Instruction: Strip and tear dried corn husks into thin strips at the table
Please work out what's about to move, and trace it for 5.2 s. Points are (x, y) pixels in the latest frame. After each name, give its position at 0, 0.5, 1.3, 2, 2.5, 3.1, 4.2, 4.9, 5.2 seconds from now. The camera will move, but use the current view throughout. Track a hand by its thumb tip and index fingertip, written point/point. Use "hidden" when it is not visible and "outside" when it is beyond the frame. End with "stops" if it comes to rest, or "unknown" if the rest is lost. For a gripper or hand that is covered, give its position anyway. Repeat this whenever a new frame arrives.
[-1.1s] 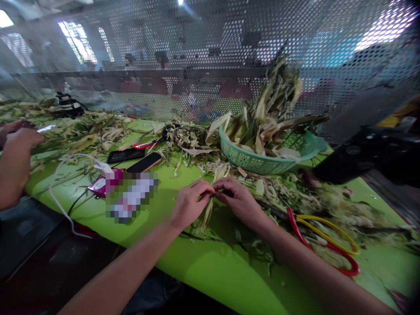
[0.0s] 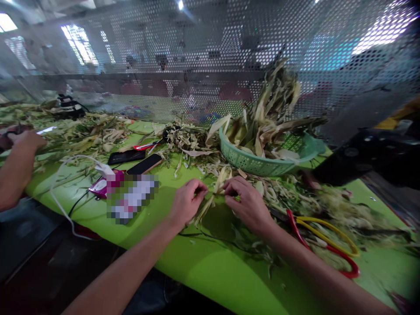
bunch of pale corn husk strips: (214, 195) (210, 197) (221, 195) (231, 192) (265, 178) (245, 174) (234, 165) (223, 168) (223, 169)
left hand: (206, 191)/(205, 192) (202, 191)/(204, 192) (217, 205)/(214, 204) (228, 208)/(225, 209) (218, 235)/(219, 241) (243, 185)/(243, 191) (227, 176)/(225, 182) unknown
right hand: (229, 196)/(229, 198) (218, 195)/(216, 195) (224, 194)/(225, 194) (233, 186)/(232, 185) (273, 163)/(270, 162) (249, 173)/(244, 178) (251, 154)/(252, 156) (226, 178)/(222, 176) (220, 187)/(215, 184)

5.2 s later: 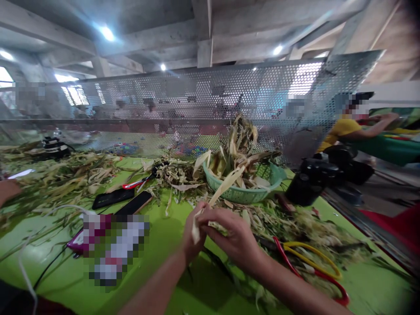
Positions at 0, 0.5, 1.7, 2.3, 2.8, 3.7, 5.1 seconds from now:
bunch of pale corn husk strips: (209, 206) (212, 205) (209, 207) (204, 202) (205, 204) (215, 215) (206, 231)
left hand: (211, 209)/(213, 216) (211, 205)/(215, 218) (206, 201)/(209, 214) (206, 199)/(207, 205) (207, 201)/(205, 208) (226, 220)/(226, 227) (215, 218)/(213, 220)
right hand: (207, 224)/(203, 222) (230, 191)/(231, 197) (217, 208)/(215, 208) (218, 210)/(214, 207) (216, 201)/(218, 206) (216, 203)/(222, 210) (205, 226)/(194, 216)

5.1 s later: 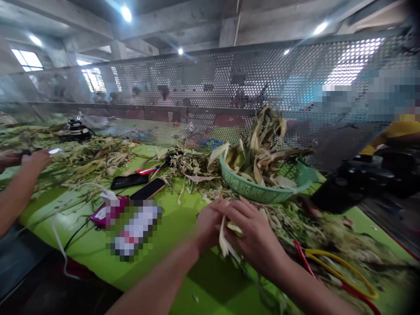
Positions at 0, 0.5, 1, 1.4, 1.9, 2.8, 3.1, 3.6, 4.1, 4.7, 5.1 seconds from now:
bunch of pale corn husk strips: (222, 226) (221, 200) (222, 201) (219, 200) (219, 202) (232, 200) (233, 199) (231, 198) (219, 195) (221, 197) (226, 200)
left hand: (232, 214)/(230, 215) (224, 196)/(222, 195) (221, 192)/(226, 193) (216, 188)/(218, 190) (220, 191)/(221, 191) (232, 201)/(231, 200) (234, 202)/(233, 203) (233, 200)/(230, 203) (222, 192)/(218, 199) (222, 194)/(217, 201) (228, 201)/(228, 203)
right hand: (223, 221)/(212, 210) (234, 205)/(230, 201) (231, 208)/(227, 204) (233, 206)/(225, 200) (229, 214)/(218, 208) (238, 200)/(235, 202) (238, 200)/(236, 203) (235, 201)/(235, 202) (228, 208)/(230, 207) (225, 211)/(224, 214) (232, 200)/(231, 199)

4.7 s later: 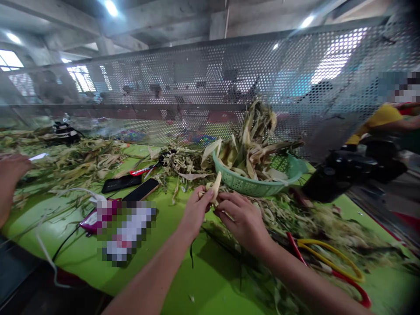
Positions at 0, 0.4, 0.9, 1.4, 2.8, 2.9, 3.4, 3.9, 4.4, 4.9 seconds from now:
bunch of pale corn husk strips: (213, 193) (218, 196) (220, 198) (214, 191) (217, 194) (216, 195) (221, 196) (218, 198) (219, 201) (219, 202)
left hand: (214, 190)/(210, 198) (221, 197)/(221, 199) (227, 203)/(223, 199) (216, 194)/(214, 195) (220, 195)/(220, 204) (219, 193)/(218, 204) (225, 201)/(222, 205) (223, 205)/(221, 202) (223, 209)/(222, 207) (223, 210)/(221, 209)
right hand: (218, 208)/(218, 210) (224, 196)/(224, 195) (226, 196)/(227, 197) (223, 202)/(224, 200) (228, 193)/(227, 200) (227, 194)/(224, 208) (238, 187)/(235, 189) (238, 188)/(232, 189) (228, 200)/(226, 203) (227, 202)/(226, 205)

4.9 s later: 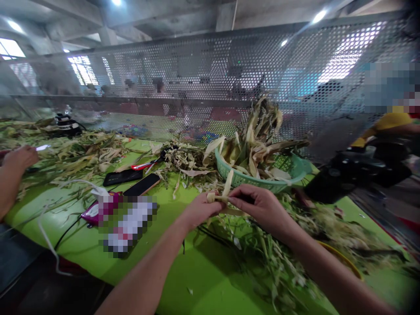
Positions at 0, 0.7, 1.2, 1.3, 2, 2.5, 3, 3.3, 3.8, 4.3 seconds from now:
bunch of pale corn husk strips: (220, 199) (220, 203) (222, 211) (220, 209) (221, 199) (213, 190) (204, 189) (198, 187) (207, 191) (211, 194)
left hand: (225, 207)/(223, 206) (226, 214)/(223, 214) (227, 222)/(224, 223) (227, 221)/(224, 222) (232, 212)/(227, 212) (219, 193)/(218, 193) (206, 180)/(205, 184) (200, 177)/(199, 182) (213, 184)/(210, 188) (209, 179)/(214, 190)
right hand: (229, 199)/(228, 202) (227, 203)/(225, 207) (225, 210)/(224, 215) (226, 209)/(223, 212) (233, 196)/(226, 189) (229, 200)/(221, 192) (204, 211)/(206, 214) (205, 227)/(208, 231) (220, 198)/(221, 194) (221, 198)/(224, 195)

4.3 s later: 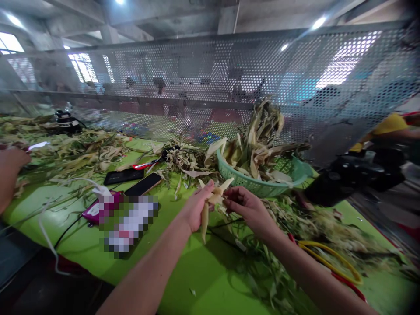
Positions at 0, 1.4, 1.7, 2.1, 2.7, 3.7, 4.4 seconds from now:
bunch of pale corn husk strips: (214, 195) (225, 204) (236, 199) (244, 207) (226, 194) (205, 177) (211, 181)
left hand: (213, 180)/(218, 191) (244, 216)/(244, 212) (240, 207)/(243, 213) (250, 219)/(258, 239) (225, 193)/(237, 199) (203, 176)/(206, 171) (209, 179)/(213, 175)
right hand: (224, 199)/(227, 196) (230, 197)/(227, 197) (236, 194)/(239, 199) (249, 182)/(251, 188) (244, 188)/(242, 180) (224, 208)/(222, 205) (227, 201)/(223, 194)

